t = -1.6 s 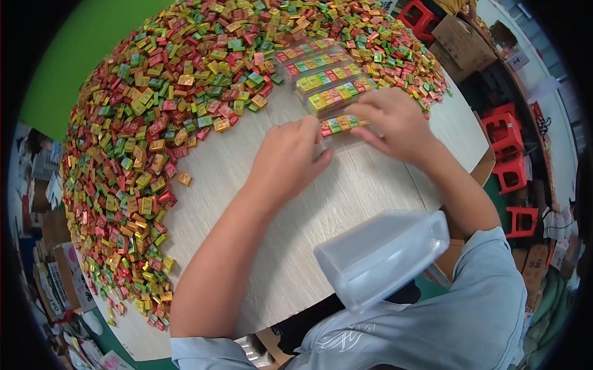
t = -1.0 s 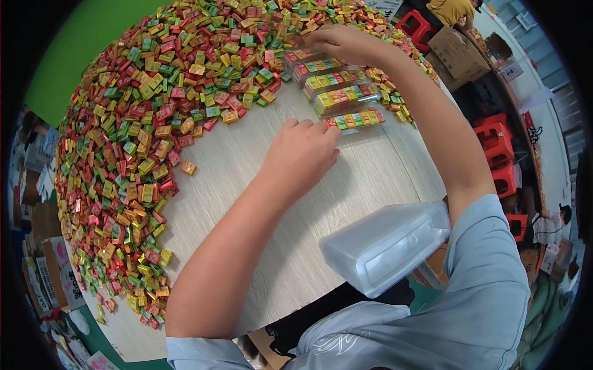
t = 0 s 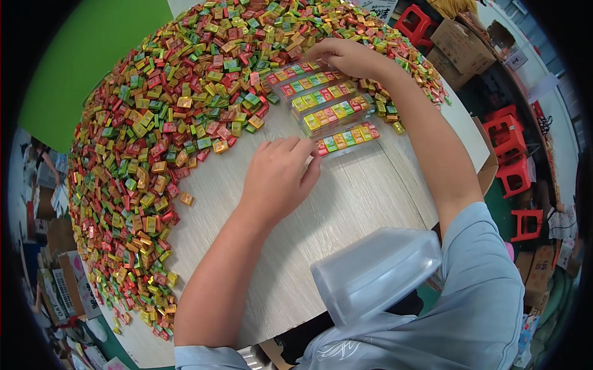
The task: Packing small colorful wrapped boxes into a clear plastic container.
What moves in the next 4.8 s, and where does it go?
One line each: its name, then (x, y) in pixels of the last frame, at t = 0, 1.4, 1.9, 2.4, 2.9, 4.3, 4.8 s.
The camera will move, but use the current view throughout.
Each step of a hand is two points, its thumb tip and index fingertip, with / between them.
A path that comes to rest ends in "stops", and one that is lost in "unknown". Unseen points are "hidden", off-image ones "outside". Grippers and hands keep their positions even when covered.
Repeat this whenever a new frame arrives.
left hand: (311, 161)/(309, 157) (306, 157)/(299, 138) (309, 153)/(296, 134) (308, 165)/(291, 161) (299, 165)/(282, 162) (295, 143)/(278, 146) (289, 136)/(276, 137)
right hand: (323, 59)/(307, 59) (311, 52)/(308, 45) (321, 35)/(317, 32) (378, 145)/(371, 103) (359, 141)/(352, 85) (360, 141)/(358, 101) (354, 99)/(359, 97)

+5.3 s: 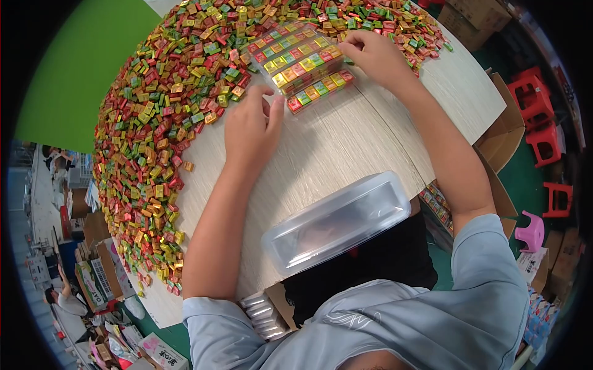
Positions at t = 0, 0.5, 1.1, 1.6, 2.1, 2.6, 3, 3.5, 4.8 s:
row of mostly red and orange wrapped boxes: hidden hidden hidden hidden hidden (227, 161) (236, 162) (250, 160) (242, 164)
left hand: (280, 99)/(268, 96) (287, 102)/(272, 94) (287, 102)/(270, 94) (288, 103)/(261, 96) (249, 130)/(220, 99) (231, 168)/(210, 137) (230, 174)/(215, 155) (227, 173)/(218, 151) (240, 195)/(235, 176)
right hand: (339, 47)/(347, 50) (340, 48)/(343, 34) (341, 47)/(343, 36) (342, 48)/(342, 40) (340, 51)/(338, 45) (287, 133)/(278, 135) (251, 159)/(226, 145) (261, 166)/(253, 159) (247, 167)/(240, 154)

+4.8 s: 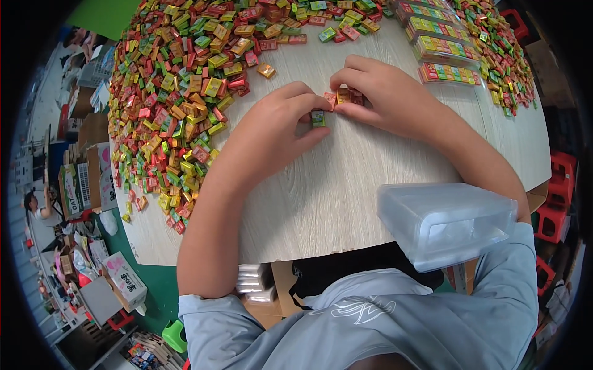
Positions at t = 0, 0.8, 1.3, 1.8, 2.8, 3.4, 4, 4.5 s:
left hand: (319, 133)/(324, 109) (321, 117)/(321, 91) (305, 92)/(291, 76) (277, 80)/(262, 78) (293, 115)/(291, 105) (303, 128)/(310, 92) (311, 123)/(310, 95) (316, 119)/(311, 97)
right hand: (342, 106)/(338, 87) (349, 57)/(343, 31) (368, 101)/(370, 95) (366, 53)/(360, 38) (381, 92)/(389, 87) (379, 86)/(371, 73) (367, 116)/(353, 86) (356, 111)/(352, 91)

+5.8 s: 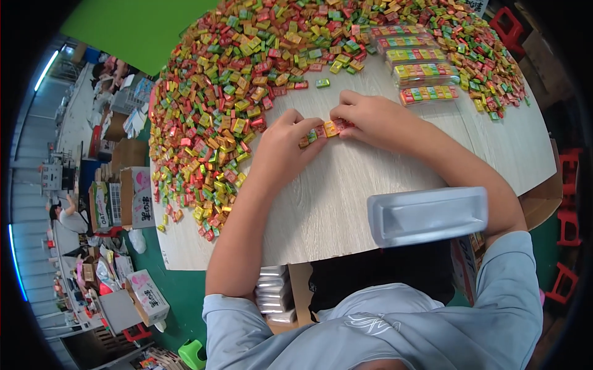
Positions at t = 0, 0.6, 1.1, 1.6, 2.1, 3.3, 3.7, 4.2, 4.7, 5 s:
row of mostly red and orange wrapped boxes: (330, 129) (413, 166) (431, 207) (429, 204) (428, 206) (428, 205) (428, 208) (442, 217) (452, 137) (436, 101)
clear plastic tray: (433, 218) (433, 218) (433, 218) (433, 218) (433, 218) (431, 213) (431, 216) (445, 225) (452, 140) (436, 104)
left hand: (323, 142)/(319, 127) (367, 174)/(391, 137) (396, 213)/(411, 186) (377, 226)/(382, 191) (378, 221)/(376, 188) (372, 209)/(382, 184) (371, 213)/(381, 186) (379, 219)/(386, 200) (347, 174)/(341, 128) (325, 121)/(315, 94)
right hand: (343, 135)/(337, 119) (432, 182)/(434, 142) (445, 220)/(450, 188) (461, 215)/(465, 194) (463, 212)/(467, 191) (450, 210)/(464, 148) (447, 210)/(465, 146) (461, 222)/(478, 188) (475, 147)/(482, 112) (459, 103)/(456, 93)

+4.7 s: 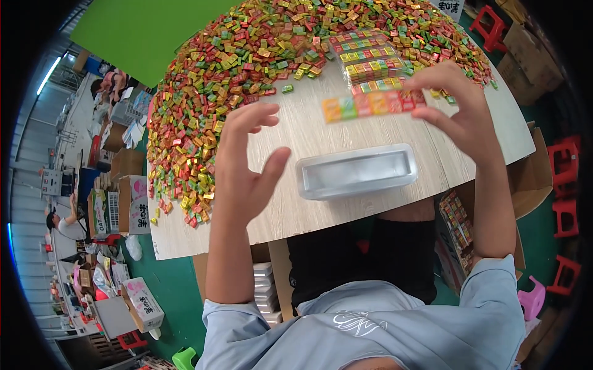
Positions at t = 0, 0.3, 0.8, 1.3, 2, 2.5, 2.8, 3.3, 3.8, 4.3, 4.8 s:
row of mostly red and orange wrapped boxes: (373, 105) (384, 89) (381, 86) stops
clear plastic tray: (373, 107) (384, 92) (381, 89) stops
left hand: (290, 148)/(275, 109) (288, 117)/(279, 96) (310, 100)/(297, 75) (323, 119)/(316, 86) (336, 121)/(334, 89) (303, 165)/(304, 130) (306, 168)/(307, 130) (286, 164)/(277, 142) (280, 163)/(273, 142) (274, 172)/(272, 146) (265, 166)/(266, 142)
right hand: (412, 117)/(412, 83) (411, 89)/(409, 81) (406, 90)/(405, 82) (407, 92)/(404, 80) (407, 94)/(404, 81) (408, 94)/(400, 90) (348, 86)/(333, 80) (324, 116)/(310, 111) (310, 129)/(298, 124) (321, 146)/(309, 134) (335, 101)/(322, 95)

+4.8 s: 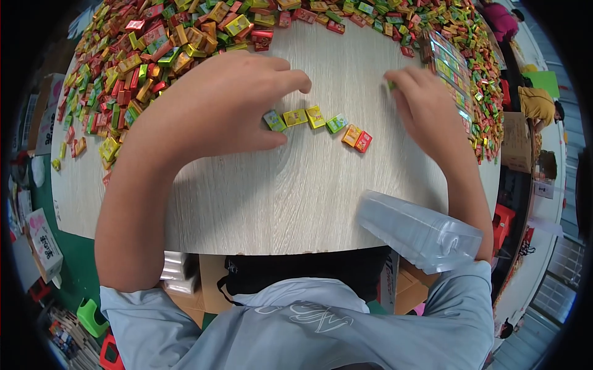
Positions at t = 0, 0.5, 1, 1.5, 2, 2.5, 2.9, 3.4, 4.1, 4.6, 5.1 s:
row of mostly yellow and green wrapped boxes: (329, 123) (332, 121) (338, 120) (341, 125) (339, 129) (342, 131) (344, 129) (355, 109) (457, 240) (446, 227) (453, 240)
left hand: (271, 125)/(293, 90) (282, 126)/(312, 103) (303, 134)/(314, 105) (309, 140)/(320, 109) (305, 145)/(315, 114) (313, 146)/(327, 118) (316, 142)/(331, 117) (329, 117)/(339, 91) (414, 224)/(455, 207) (382, 230)/(432, 208) (407, 226)/(431, 216)
right hand: (399, 93)/(390, 76) (375, 156)/(372, 137) (342, 148)/(349, 109) (345, 145)/(347, 113) (346, 154)/(347, 112) (361, 155)/(355, 117) (358, 147)/(354, 116) (359, 120)/(365, 99) (447, 243)/(467, 220) (414, 251)/(460, 228) (435, 247)/(453, 233)

